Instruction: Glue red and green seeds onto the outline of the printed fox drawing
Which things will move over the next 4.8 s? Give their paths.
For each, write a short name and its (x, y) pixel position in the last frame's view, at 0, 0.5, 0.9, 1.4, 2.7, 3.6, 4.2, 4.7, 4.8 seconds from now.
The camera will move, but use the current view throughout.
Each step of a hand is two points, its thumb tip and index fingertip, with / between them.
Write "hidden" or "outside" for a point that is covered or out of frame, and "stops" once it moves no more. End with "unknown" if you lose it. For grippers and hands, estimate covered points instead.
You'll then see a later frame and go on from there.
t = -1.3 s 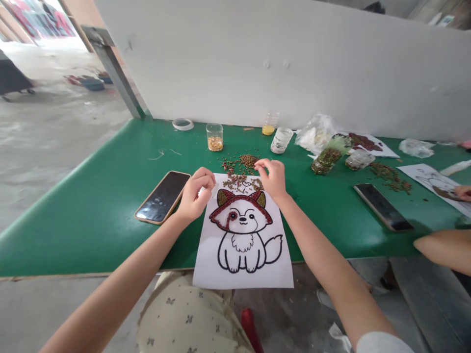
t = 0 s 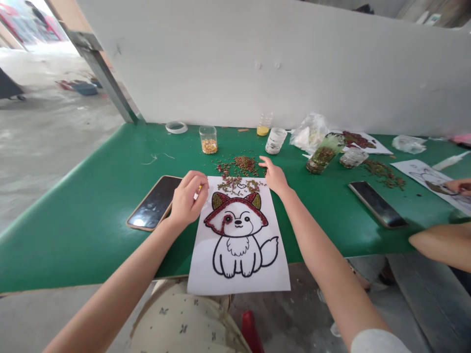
right hand: (269, 174)/(259, 157) (270, 172)/(261, 157) (269, 171)/(258, 157) (263, 170)/(258, 159) (240, 225)/(230, 215) (237, 224)/(226, 215) (237, 227)/(227, 218) stops

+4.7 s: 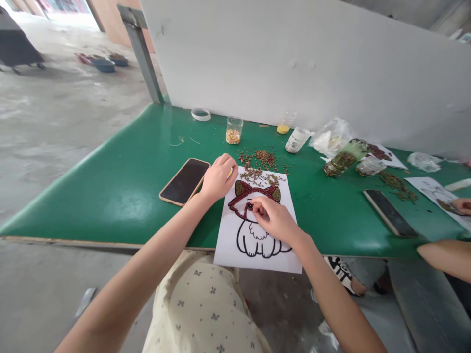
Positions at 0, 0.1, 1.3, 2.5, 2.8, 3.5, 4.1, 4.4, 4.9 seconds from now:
left hand: (237, 167)/(237, 172) (237, 167)/(236, 172) (237, 167)/(236, 173) (237, 167)/(236, 173) (238, 167)/(237, 173) (237, 168)/(237, 173) (231, 162)/(230, 167) (226, 159)/(220, 170) (225, 156)/(220, 164)
right hand: (257, 213)/(250, 204) (258, 212)/(251, 203) (259, 209)/(254, 202) (254, 209)/(246, 201) (253, 209)/(246, 201) (283, 168)/(276, 162) (296, 167)/(288, 162) (290, 168)/(281, 158) (282, 168)/(273, 159)

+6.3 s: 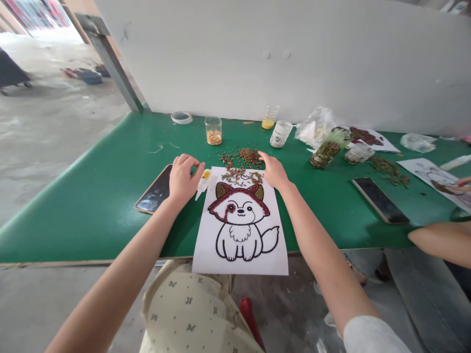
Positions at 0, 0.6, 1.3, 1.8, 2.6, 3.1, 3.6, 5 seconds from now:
small white glue bottle with yellow label: (203, 182) (203, 182) (203, 182) (203, 182) (203, 182) (203, 182) (209, 175) (226, 206)
left hand: (203, 164)/(199, 171) (203, 165)/(199, 172) (203, 165)/(200, 172) (202, 165)/(200, 171) (203, 165)/(201, 172) (208, 170)/(203, 172) (212, 166)/(219, 172) (240, 208)/(236, 180)
right hand: (268, 170)/(257, 154) (268, 173)/(254, 149) (271, 170)/(261, 146) (271, 170)/(259, 148) (264, 168)/(258, 152) (264, 165)/(257, 154) (249, 166)/(245, 162) (224, 213)/(223, 193)

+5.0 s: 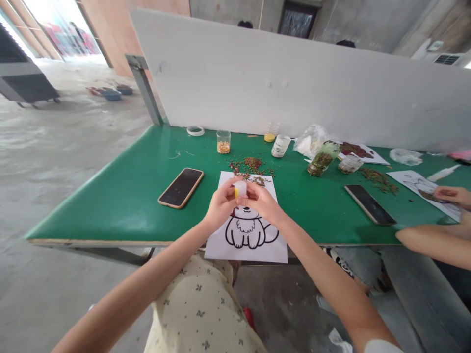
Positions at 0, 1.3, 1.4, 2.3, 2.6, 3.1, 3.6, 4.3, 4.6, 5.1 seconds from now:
small white glue bottle with yellow label: (240, 190) (241, 193) (241, 193) (237, 189) (237, 187) (238, 190) (249, 191) (254, 195) (243, 197) (241, 192)
left hand: (247, 199)/(245, 178) (247, 200)/(246, 181) (247, 200)/(247, 181) (241, 197)/(241, 177) (242, 195)/(242, 176) (244, 198)/(244, 178) (255, 200)/(257, 178) (215, 193)/(210, 174) (218, 201)/(220, 185) (217, 200)/(221, 187)
right hand: (235, 201)/(234, 188) (236, 200)/(233, 194) (236, 200)/(234, 194) (232, 197)/(230, 191) (231, 196)/(230, 188) (233, 199)/(230, 189) (245, 201)/(245, 190) (250, 200)/(253, 193) (240, 201)/(243, 195) (240, 197)/(241, 192)

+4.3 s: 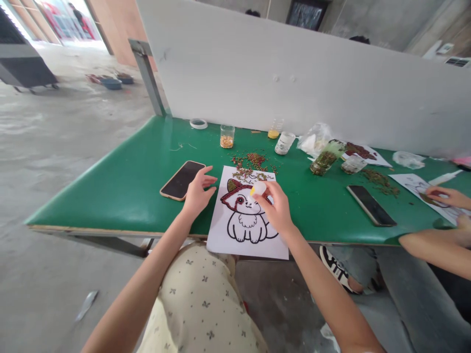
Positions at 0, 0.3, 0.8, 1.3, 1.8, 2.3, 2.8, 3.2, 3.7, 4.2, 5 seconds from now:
small white glue bottle with yellow label: (258, 190) (247, 191) (246, 187) (246, 187) (244, 190) (246, 192) (249, 188) (245, 189) (250, 191) (260, 194) (260, 195)
left hand: (217, 187)/(213, 167) (220, 195)/(222, 179) (219, 194)/(223, 182) stops
right hand: (253, 195)/(256, 188) (243, 195)/(246, 190) (243, 192)/(244, 187) (242, 191)/(245, 184) (241, 194)/(243, 189) (242, 196)/(245, 191) (245, 194)/(247, 189) (242, 194)/(245, 189) (245, 197)/(248, 192) (257, 199)/(259, 194) (255, 199)/(258, 194)

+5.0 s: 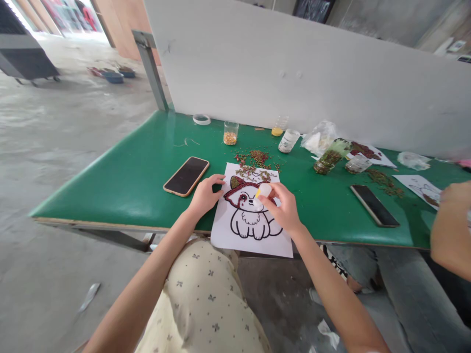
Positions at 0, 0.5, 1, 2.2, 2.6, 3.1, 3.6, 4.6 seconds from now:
small white glue bottle with yellow label: (263, 192) (299, 179) (295, 180) (287, 175) stops
left hand: (221, 190)/(226, 179) (220, 190)/(227, 183) (224, 176)/(229, 177) (228, 172)/(229, 178) stops
right hand: (259, 196)/(262, 192) (295, 183)/(300, 180) (286, 187)/(290, 179) (243, 203)/(243, 204) (244, 197)/(243, 201) (244, 200)/(243, 204) (247, 194)/(246, 197) (246, 197)/(245, 200)

